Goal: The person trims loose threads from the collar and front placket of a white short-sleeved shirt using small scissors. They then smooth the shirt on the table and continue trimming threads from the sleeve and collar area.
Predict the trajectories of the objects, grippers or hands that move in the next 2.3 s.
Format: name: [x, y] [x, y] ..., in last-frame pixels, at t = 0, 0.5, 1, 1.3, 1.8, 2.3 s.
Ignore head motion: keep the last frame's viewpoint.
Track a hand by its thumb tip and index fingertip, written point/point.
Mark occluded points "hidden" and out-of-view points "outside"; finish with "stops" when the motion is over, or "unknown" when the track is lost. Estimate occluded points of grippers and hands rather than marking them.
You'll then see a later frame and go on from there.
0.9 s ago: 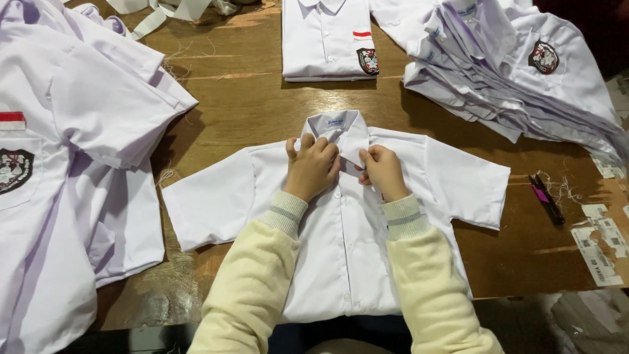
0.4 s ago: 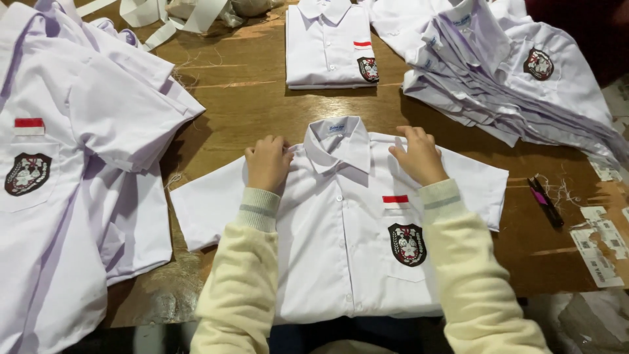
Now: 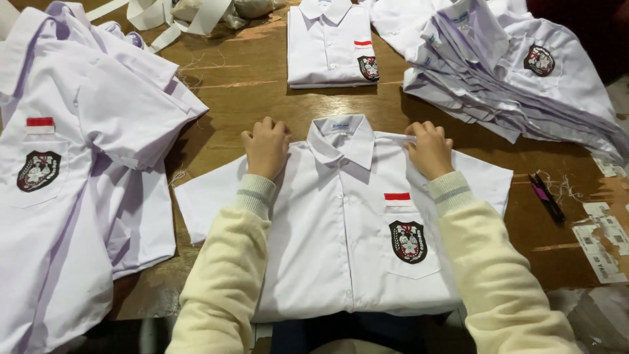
left hand: [290, 137]/[284, 133] [323, 157]/[323, 147] [333, 169]/[324, 146] [334, 165]/[325, 146] [327, 159]/[326, 145] [326, 146]/[322, 139]
right hand: [403, 144]/[407, 133] [328, 160]/[333, 150] [336, 168]/[338, 153] [336, 167]/[340, 160] [333, 162]/[336, 151] [335, 159]/[341, 153]

